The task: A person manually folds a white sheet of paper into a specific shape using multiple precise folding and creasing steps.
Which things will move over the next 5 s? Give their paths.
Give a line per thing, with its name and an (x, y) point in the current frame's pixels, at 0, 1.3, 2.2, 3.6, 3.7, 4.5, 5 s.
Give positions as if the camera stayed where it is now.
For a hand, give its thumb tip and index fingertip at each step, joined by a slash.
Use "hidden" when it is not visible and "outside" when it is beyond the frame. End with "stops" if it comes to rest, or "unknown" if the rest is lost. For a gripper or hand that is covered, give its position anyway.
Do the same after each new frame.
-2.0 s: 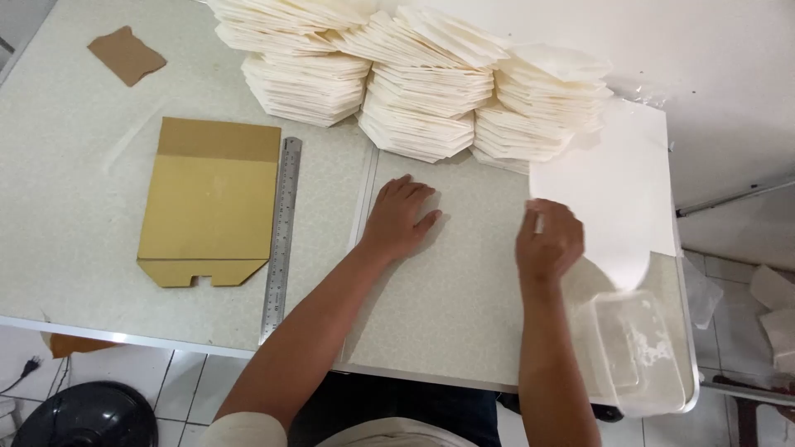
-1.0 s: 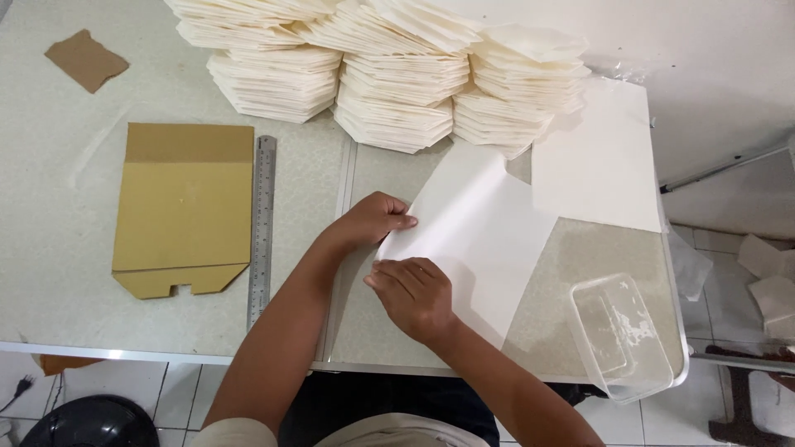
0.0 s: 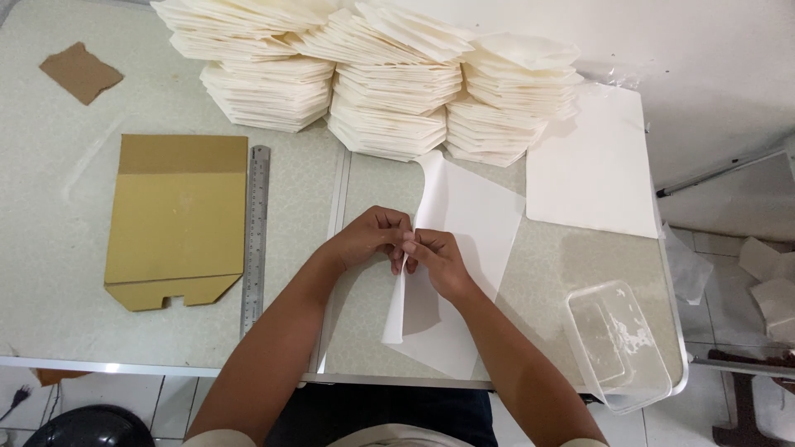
white paper sheet: (450, 261) (404, 259) (433, 254) (430, 253) (422, 253) (403, 244) (424, 251)
white paper sheet: (462, 261) (556, 187) (616, 173) (586, 172) stops
left hand: (422, 233)/(411, 246) (380, 226)/(361, 228) (381, 225)/(367, 230) (378, 223)/(368, 228) (370, 221)/(352, 219) (364, 205)/(361, 213) (388, 207)/(382, 219)
right hand: (396, 239)/(401, 261) (664, 198)/(665, 202) (655, 219)/(654, 219) (578, 240)/(595, 227) (558, 309)/(571, 264) (481, 230)/(491, 205) (379, 228)/(377, 221)

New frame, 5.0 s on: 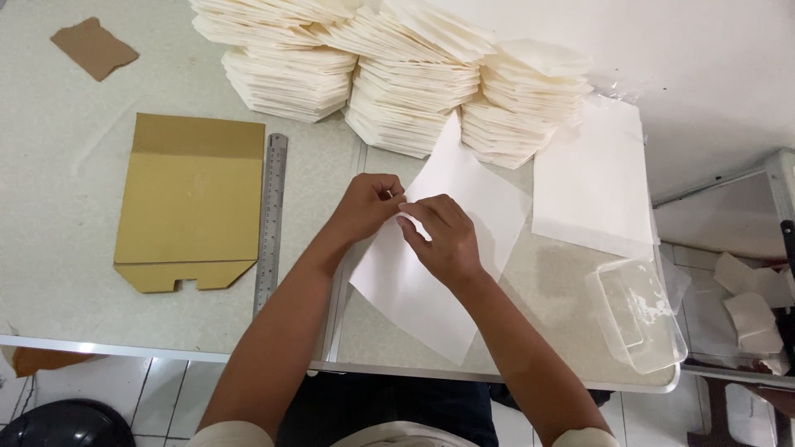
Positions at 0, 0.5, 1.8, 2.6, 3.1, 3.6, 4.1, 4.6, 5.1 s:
white paper sheet: (443, 242) (442, 244) (442, 236) (452, 234) (455, 242) (455, 242) (459, 278) (443, 177) (444, 233)
left hand: (407, 199)/(401, 210) (407, 204)/(400, 214) (415, 218)/(401, 219) (397, 218)/(396, 221) (397, 226)/(396, 233) (404, 228)/(401, 231) (419, 227)/(416, 233) (352, 151)/(373, 165) (380, 174)/(369, 164)
right hand: (402, 217)/(401, 210) (407, 211)/(407, 221) (410, 224)/(404, 226) (403, 224)/(407, 240) (415, 225)/(417, 238) (406, 231)/(405, 233) (452, 203)/(455, 200) (552, 174)/(548, 187) (480, 302)/(478, 303)

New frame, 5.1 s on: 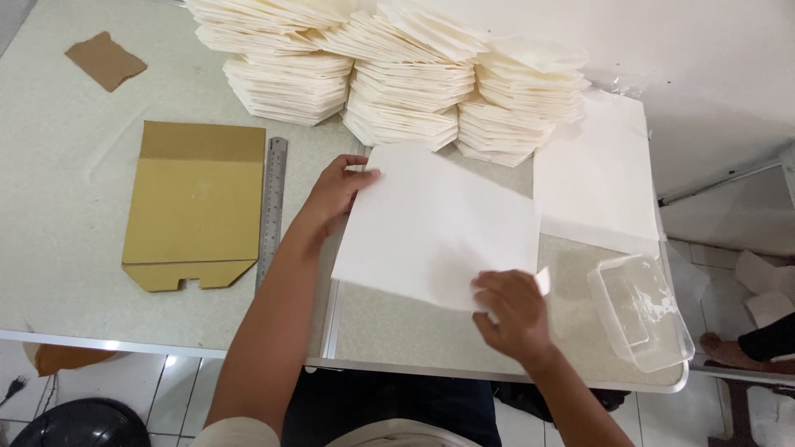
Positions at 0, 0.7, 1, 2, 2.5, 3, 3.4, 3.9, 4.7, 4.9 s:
white paper sheet: (441, 230) (424, 245) (416, 237) (441, 242) (444, 240) stops
left hand: (376, 173)/(367, 164) (360, 197)/(362, 165) (362, 192)/(347, 178) (419, 217)/(406, 231) (417, 218)/(419, 189) (420, 226)/(416, 191) (421, 226)/(416, 191) (421, 223)/(416, 191) (416, 209)/(405, 175) (420, 237)/(403, 176)
right hand: (479, 298)/(476, 299) (426, 249)/(436, 211) (404, 239)/(417, 201) (414, 234)/(412, 237) (425, 228)/(428, 238) (431, 230)/(434, 239) (431, 232)/(435, 241) (432, 230)/(439, 229) (423, 239)/(425, 208) (422, 239)/(427, 208)

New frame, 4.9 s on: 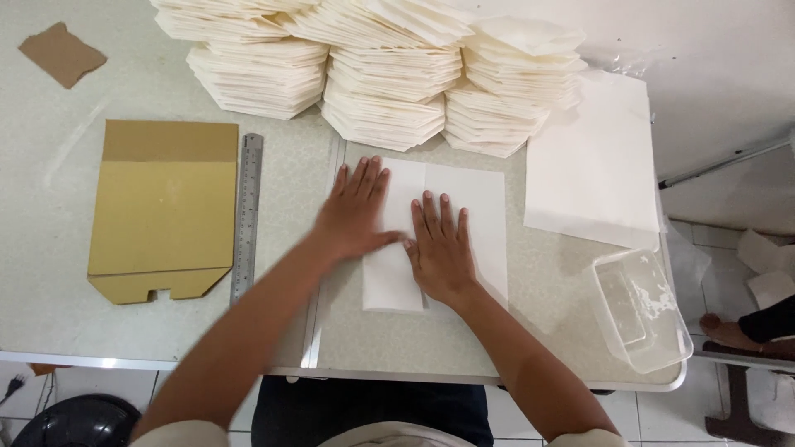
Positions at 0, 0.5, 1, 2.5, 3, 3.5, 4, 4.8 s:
white paper sheet: (435, 238) (435, 238) (434, 239) (420, 236) (406, 238) stops
left hand: (405, 237)/(387, 172) (371, 321)/(378, 207) (419, 242)/(381, 169) (415, 218)/(380, 167) (396, 208)/(381, 169) (392, 205)/(382, 169) (392, 204)/(383, 169) (402, 212)/(382, 169)
right hand: (408, 239)/(413, 204) (407, 239)/(413, 204) (407, 238)/(414, 204) (448, 202)/(466, 153) (404, 221)/(406, 174) (401, 218)/(400, 176) (402, 215)/(393, 174) (407, 230)/(393, 194)

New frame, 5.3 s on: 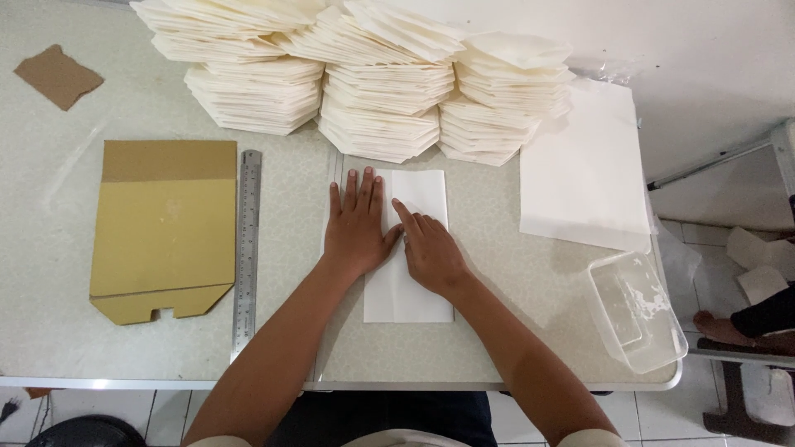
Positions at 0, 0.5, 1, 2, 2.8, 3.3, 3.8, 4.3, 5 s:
white paper sheet: (407, 246) (408, 248) (408, 248) (407, 247) (406, 246) (404, 251) (406, 249) (410, 254) (403, 265)
left hand: (402, 224)/(381, 182) (411, 239)/(409, 201) (426, 281)/(408, 199) (418, 249)/(407, 199) (405, 234)/(392, 192) (406, 238)/(399, 197) (406, 234)/(395, 190) (388, 193)/(383, 184) (390, 195)/(386, 201)
right hand: (408, 238)/(394, 203) (416, 227)/(411, 197) (424, 225)/(430, 190) (415, 329)/(418, 292) (418, 246)/(415, 221) (430, 201)/(434, 174) (448, 182)/(450, 167) (455, 181)/(451, 174) (440, 183)/(439, 182)

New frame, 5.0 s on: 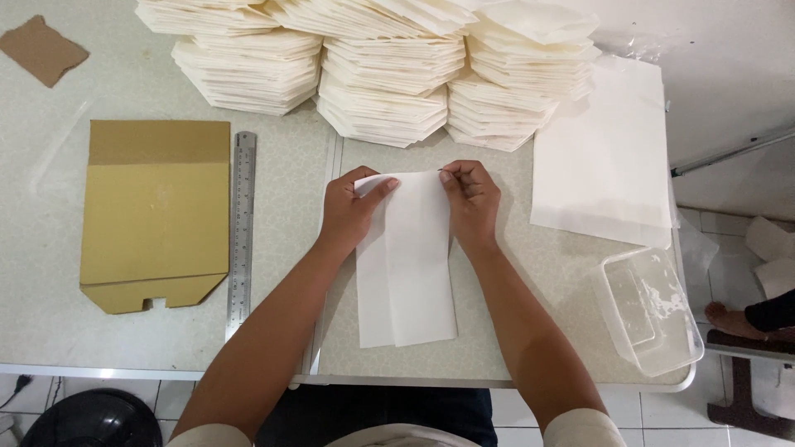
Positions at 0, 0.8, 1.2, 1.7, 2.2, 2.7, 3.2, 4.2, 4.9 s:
white paper sheet: (405, 257) (400, 257) (408, 247) (415, 238) (414, 236) (409, 239) (419, 246) (420, 236) (421, 235)
left hand: (393, 182)/(388, 188) (382, 171)/(386, 178) (393, 185)/(379, 159) (412, 221)/(407, 185) (401, 237)/(397, 199) (399, 290)/(385, 226) (387, 299)/(385, 228) (404, 321)/(413, 265) (427, 311)/(415, 276)
right hand: (447, 170)/(446, 169) (449, 174)/(448, 169) (465, 171)/(466, 154) (437, 186)/(428, 163) (421, 192)/(432, 160) (416, 230)/(442, 183) (422, 332)/(458, 247) (425, 233)/(448, 193) (429, 230)/(446, 193)

